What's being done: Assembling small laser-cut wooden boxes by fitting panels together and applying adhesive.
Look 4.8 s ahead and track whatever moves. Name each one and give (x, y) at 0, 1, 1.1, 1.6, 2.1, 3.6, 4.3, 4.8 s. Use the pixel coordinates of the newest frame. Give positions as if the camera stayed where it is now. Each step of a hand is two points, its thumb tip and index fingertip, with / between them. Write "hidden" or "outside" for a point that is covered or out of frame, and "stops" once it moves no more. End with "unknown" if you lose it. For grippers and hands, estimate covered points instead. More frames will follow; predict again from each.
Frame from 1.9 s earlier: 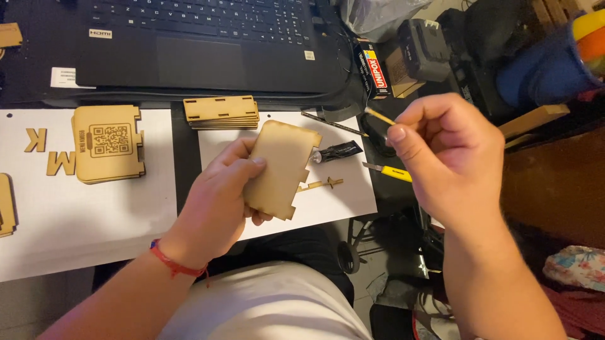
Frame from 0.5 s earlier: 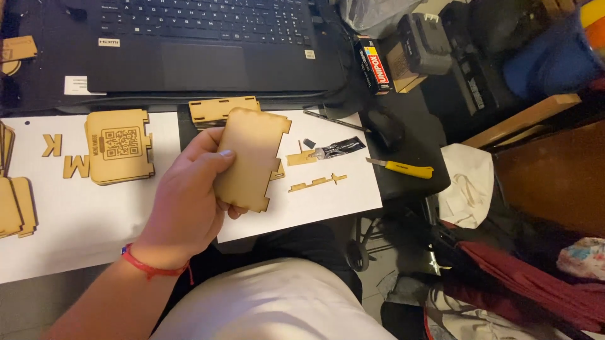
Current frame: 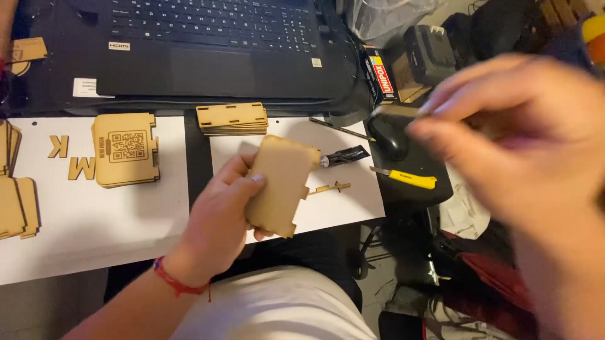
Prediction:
tabbed wooden panel with QR code: (282, 186) (295, 194) (295, 194) (300, 198) (303, 201) (303, 193) (300, 193) (281, 174)
thin wooden glue applicator stick: (405, 111) (348, 182) (350, 178) (358, 175) (363, 177) (339, 211) (343, 198) (363, 184)
left hand: (260, 181)/(275, 166) (270, 197)/(279, 178) (270, 197)/(279, 177) (274, 200)/(286, 181) (277, 202)/(290, 185) (280, 193)/(292, 183) (278, 193)/(290, 183) (261, 179)/(268, 161)
right hand: (416, 119)/(458, 108) (363, 182)/(362, 184) (364, 181)/(364, 182) (374, 180)/(372, 181) (378, 180)/(373, 181) (351, 216)/(352, 214) (355, 205)/(353, 204) (370, 192)/(367, 188)

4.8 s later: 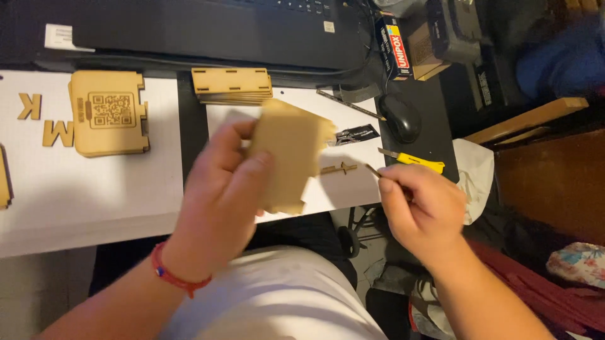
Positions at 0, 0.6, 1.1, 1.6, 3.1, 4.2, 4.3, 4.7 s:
tabbed wooden panel with QR code: (288, 158) (272, 128) (266, 132) (256, 138) (255, 147) (285, 148) (278, 148) (253, 153)
thin wooden glue applicator stick: (375, 172) (326, 156) (327, 149) (342, 135) (342, 142) (423, 97) (437, 89) (345, 133)
left hand: (266, 162)/(274, 141) (251, 126)/(262, 113) (243, 132)/(254, 118) (236, 139)/(245, 124) (233, 148)/(243, 132) (268, 147)/(278, 133) (261, 147)/(271, 132) (234, 153)/(241, 138)
right hand: (383, 181)/(379, 177) (333, 164)/(334, 160) (336, 160)/(335, 154) (352, 149)/(350, 143) (353, 141)/(344, 140) (447, 98)/(429, 93) (458, 90)/(439, 85) (360, 131)/(352, 134)

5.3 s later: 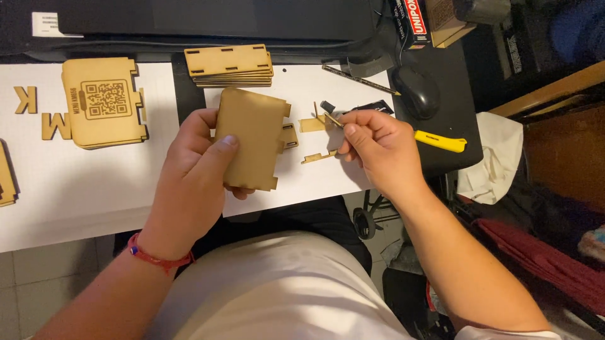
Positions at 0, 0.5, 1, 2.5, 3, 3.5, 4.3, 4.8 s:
tabbed wooden panel with QR code: (251, 139) (251, 141) (276, 137) (318, 118) (319, 116) (328, 120) (340, 120) (337, 127)
thin wooden glue applicator stick: (336, 122) (341, 119) (344, 161) (351, 184) (358, 182) (356, 176) (382, 177) (379, 156)
left hand: (230, 140)/(238, 122) (231, 141)/(238, 124) (255, 139)/(265, 117) (292, 123)/(297, 104) (292, 122)/(298, 99) (299, 126)/(307, 106) (312, 128)/(318, 106) (310, 128)/(321, 111)
right hand: (347, 126)/(339, 124) (347, 129)/(350, 120) (355, 166)/(356, 159) (367, 185)/(367, 182) (374, 182)/(371, 182) (373, 173)/(365, 181) (395, 180)/(382, 184) (400, 154)/(390, 166)

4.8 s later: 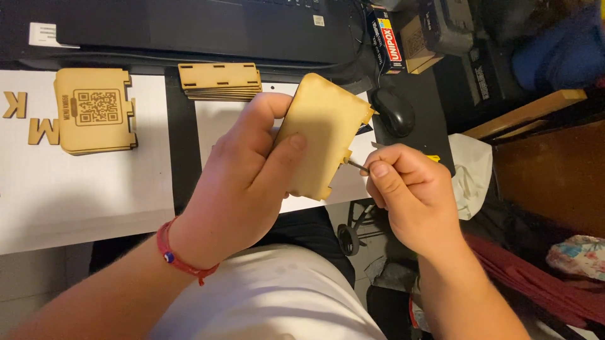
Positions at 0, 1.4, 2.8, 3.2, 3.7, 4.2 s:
tabbed wooden panel with QR code: (320, 137) (318, 153) (335, 159) (334, 151) (339, 148) (323, 155)
thin wooden glue applicator stick: (358, 166) (356, 179) (349, 204) (349, 204) (369, 202) (370, 175)
left hand: (295, 137)/(305, 123) (294, 141)/(314, 134) (308, 144)/(325, 142) (303, 139)/(324, 129) (306, 137)/(325, 126) (326, 136)/(332, 166)
right hand: (376, 164)/(368, 175) (374, 181)/(363, 187) (367, 203)/(357, 202) (367, 200)/(354, 199) (387, 199)/(373, 201) (392, 187)/(383, 182)

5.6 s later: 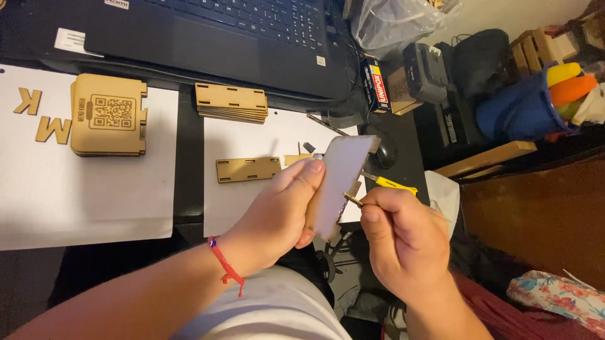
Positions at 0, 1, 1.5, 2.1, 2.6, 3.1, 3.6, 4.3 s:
tabbed wooden panel with QR code: (339, 185) (341, 195) (337, 193) (339, 197) (340, 199) (342, 203) (342, 209) (338, 204)
thin wooden glue applicator stick: (354, 200) (381, 185) (374, 188) (381, 186) (384, 183) (384, 187) (378, 188) (370, 213)
left hand: (320, 162)/(326, 192) (320, 167)/(320, 202) (316, 166)/(315, 200) (321, 166)/(320, 202) (321, 170)/(315, 205) (326, 174)/(326, 211) (344, 180)/(343, 227) (320, 170)/(316, 206)
right hand: (370, 208)/(366, 210) (397, 193)/(389, 203) (388, 194)/(381, 200) (400, 189)/(389, 199) (396, 194)/(396, 193) (392, 199)/(392, 199) (388, 202)/(385, 200) (390, 217)/(380, 217)

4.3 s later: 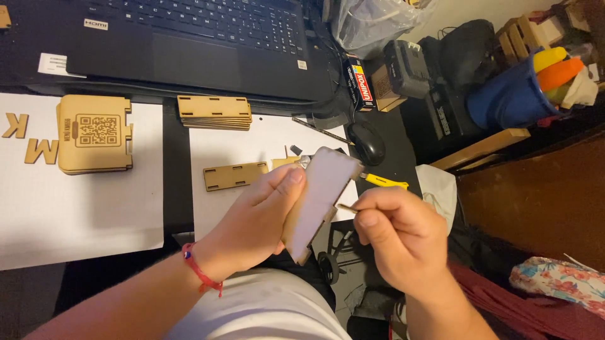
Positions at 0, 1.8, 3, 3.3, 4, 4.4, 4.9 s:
tabbed wooden panel with QR code: (320, 202) (312, 163) (314, 168) (312, 173) (293, 168) (171, 110) (253, 130)
thin wooden glue applicator stick: (349, 209) (378, 232) (343, 207) (418, 203) (394, 222) (367, 175) (300, 172)
left hand: (300, 170)/(299, 206) (285, 146)/(276, 169) (284, 149)/(274, 174) (285, 158)/(283, 168) (264, 190)/(269, 171) (159, 140)/(124, 131) (241, 150)/(220, 130)
right hand: (367, 211)/(360, 212) (395, 240)/(405, 240) (358, 213)/(356, 213) (427, 209)/(421, 208) (409, 224)/(405, 223) (361, 177)/(357, 182) (310, 183)/(311, 180)

